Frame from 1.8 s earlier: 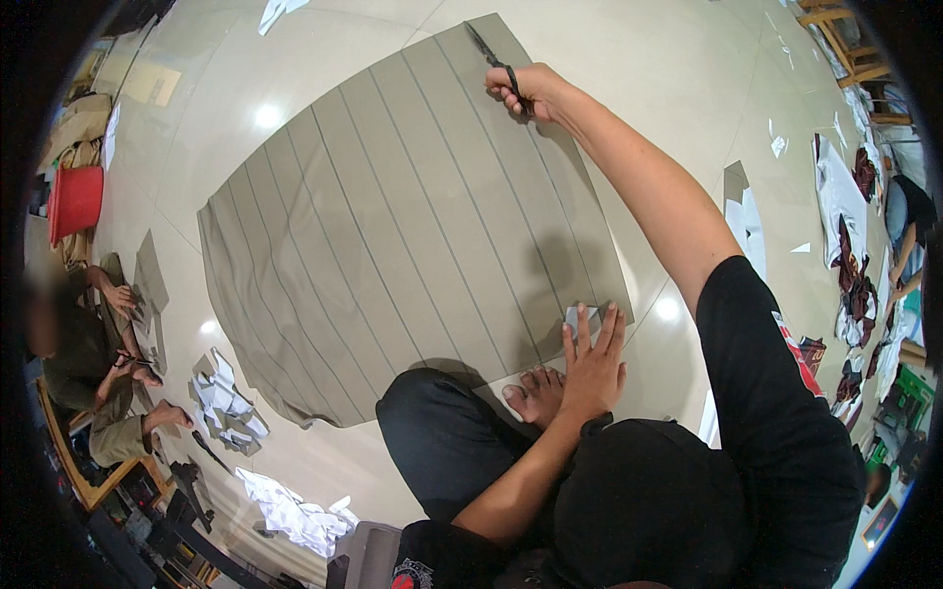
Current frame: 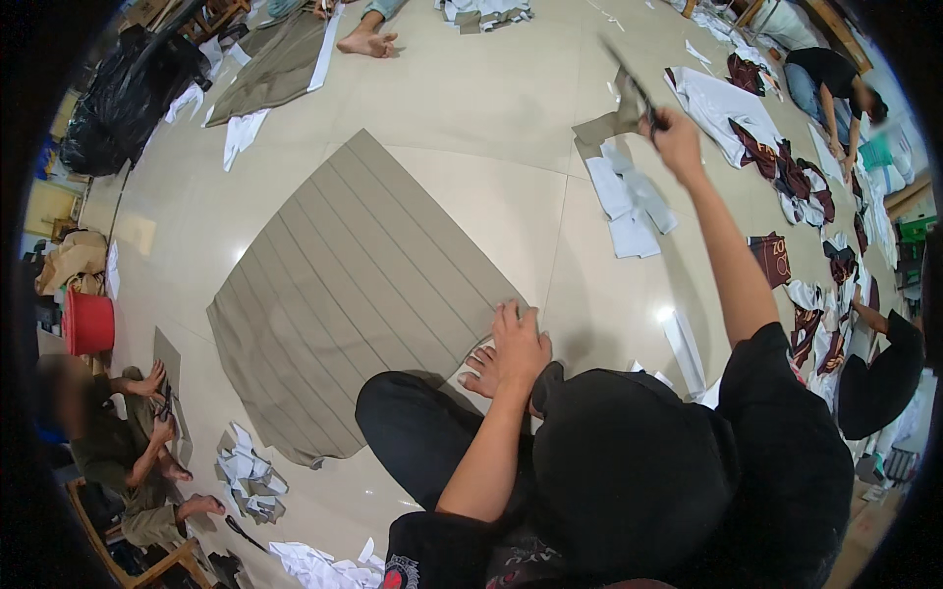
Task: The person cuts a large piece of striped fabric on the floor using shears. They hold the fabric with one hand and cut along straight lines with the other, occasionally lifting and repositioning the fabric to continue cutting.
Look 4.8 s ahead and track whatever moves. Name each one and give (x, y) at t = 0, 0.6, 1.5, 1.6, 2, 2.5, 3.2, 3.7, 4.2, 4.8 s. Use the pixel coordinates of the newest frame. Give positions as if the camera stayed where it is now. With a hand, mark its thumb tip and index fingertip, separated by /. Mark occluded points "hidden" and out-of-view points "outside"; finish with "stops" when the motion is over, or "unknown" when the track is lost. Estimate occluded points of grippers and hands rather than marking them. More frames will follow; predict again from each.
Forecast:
black-handled shears: (638, 91) (582, 269) (450, 151) (480, 137) (495, 136) (465, 148) (396, 133) (454, 155) (520, 185) (549, 253)
large striped khaki fabric: (351, 287) (351, 287) (371, 269) (379, 263) (389, 262) (395, 276) (409, 277) (372, 281) (369, 275) (387, 286)
khaki fabric offcut strip: (629, 103) (607, 139) stops
left hand: (544, 340)/(536, 311) (401, 326)/(385, 309) (287, 410)/(267, 423) (274, 400)/(257, 418) (276, 396)/(275, 401) (237, 466)/(216, 471) (251, 417)/(250, 411) (177, 335)/(168, 340) (324, 390)/(298, 385) (322, 447)/(324, 449)
right hand: (641, 129)/(649, 128) (579, 297)/(593, 295) (461, 165)/(473, 143) (485, 153)/(497, 131) (498, 151)/(513, 129) (474, 166)/(486, 143) (426, 133)/(418, 121) (395, 98)/(394, 94) (527, 207)/(542, 189) (562, 288)/(570, 277)

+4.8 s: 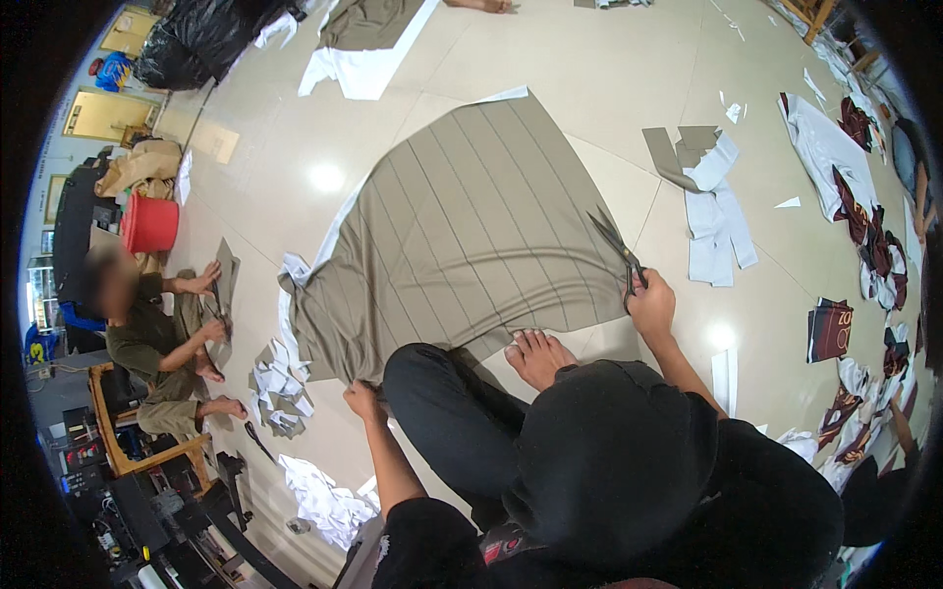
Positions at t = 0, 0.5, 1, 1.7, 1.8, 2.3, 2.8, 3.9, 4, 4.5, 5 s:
black-handled shears: (623, 250) (618, 273) outside (686, 58) (666, 77) (607, 166) (621, 201) (633, 327) (631, 347) (612, 343) (614, 335)
large striped khaki fabric: (457, 243) (451, 235) (358, 170) (370, 143) (385, 167) (400, 213) (404, 245) (441, 252) stops
left hand: (356, 378)/(358, 380) (343, 378)/(353, 365) (144, 330)/(143, 328) (187, 364)/(191, 360) (214, 355)/(214, 354) (305, 372)/(306, 374) (317, 385)/(317, 391) (555, 319)/(553, 305) (563, 320)/(560, 311) (575, 327)/(574, 323) (567, 309)/(570, 314)
right hand: (627, 289)/(637, 280) (621, 301)/(632, 301) (525, 2)/(522, 8) (647, 85)/(647, 88) (626, 111)/(630, 114) (591, 197)/(605, 205) (613, 241)/(623, 243) (626, 343)/(631, 358) (631, 369)/(636, 386) (612, 369)/(617, 389) (615, 363)/(621, 383)

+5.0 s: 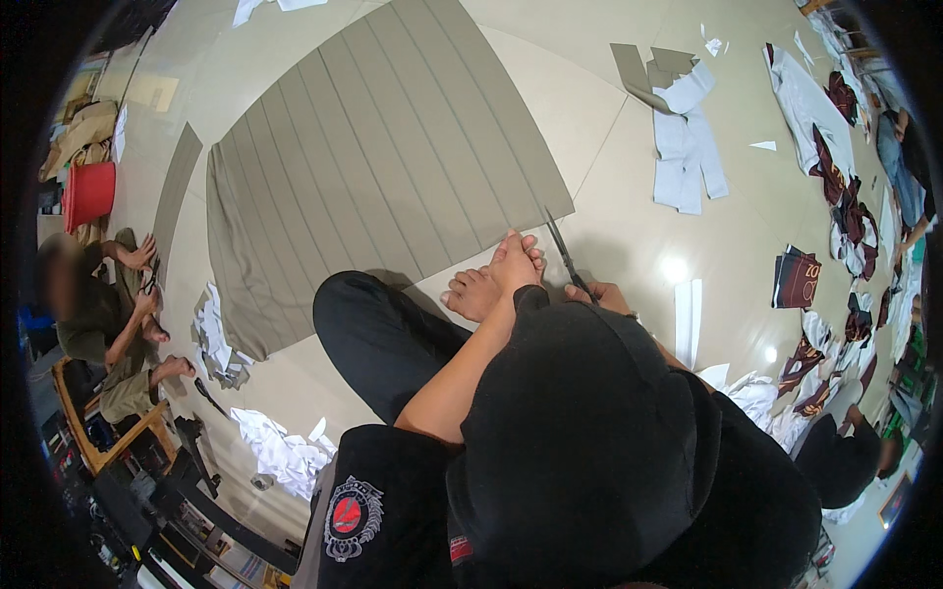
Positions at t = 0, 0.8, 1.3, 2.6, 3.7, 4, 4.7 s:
black-handled shears: (566, 256) (563, 259) (565, 259) (564, 259) (555, 235) stops
left hand: (514, 227)/(516, 233) (537, 221)/(540, 234) (540, 223)/(542, 235) stops
right hand: (568, 287)/(574, 309) (562, 286)/(572, 305) (559, 282)/(569, 301) (559, 288)/(569, 304) (555, 271)/(568, 291) stops

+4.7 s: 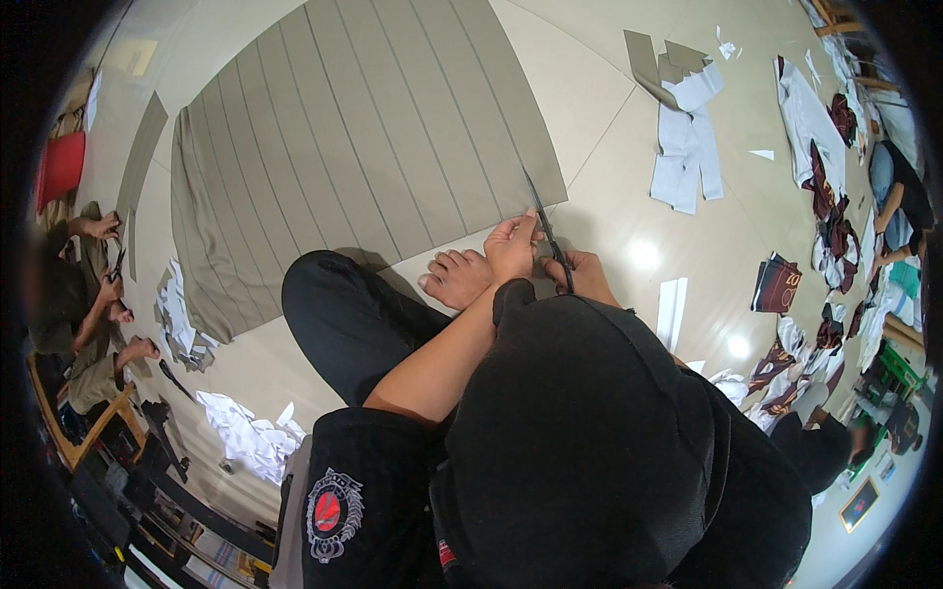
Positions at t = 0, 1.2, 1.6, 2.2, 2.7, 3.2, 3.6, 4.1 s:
black-handled shears: (544, 221) (543, 212) (543, 209) (543, 209) (542, 209) (541, 204) (537, 197) (537, 196)
right hand: (543, 261)/(554, 279) (541, 246)/(547, 261) (541, 244)/(546, 257) (539, 243)/(544, 256) (539, 246)/(546, 258) (539, 239)/(544, 253) (534, 224)/(542, 242) (532, 224)/(539, 238)

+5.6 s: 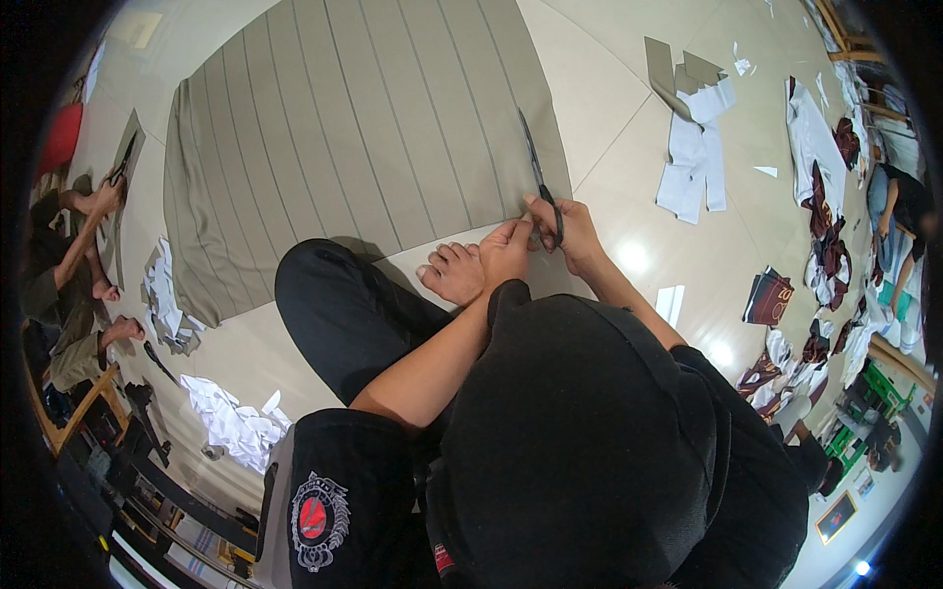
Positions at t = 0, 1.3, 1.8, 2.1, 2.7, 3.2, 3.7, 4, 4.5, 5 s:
black-handled shears: (539, 177) (539, 174) (535, 159) (534, 160) (532, 154) (530, 144) (530, 145) (531, 146) (532, 147) (529, 137)
right hand: (529, 199)/(536, 221) (530, 196)/(537, 220) (525, 183)/(541, 206) (525, 185)/(540, 206) (526, 177)/(540, 202) (520, 166)/(539, 189) (520, 167)/(537, 189) (521, 168)/(536, 188) (521, 170)/(535, 189) (518, 160)/(537, 181)

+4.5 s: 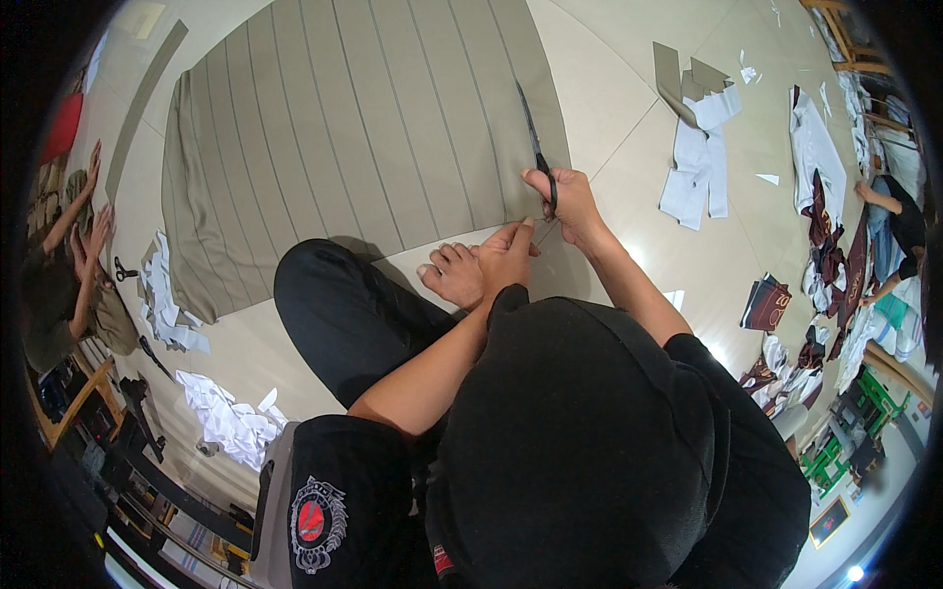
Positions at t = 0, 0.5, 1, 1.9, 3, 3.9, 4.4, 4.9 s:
black-handled shears: (538, 149) (536, 139) (531, 125) (531, 128) (527, 111) (522, 95) stops
right hand: (527, 172)/(540, 191) (524, 162)/(542, 183) (521, 148)/(535, 170) (521, 152)/(534, 168) (513, 132)/(530, 149) (511, 118)/(530, 136) stops

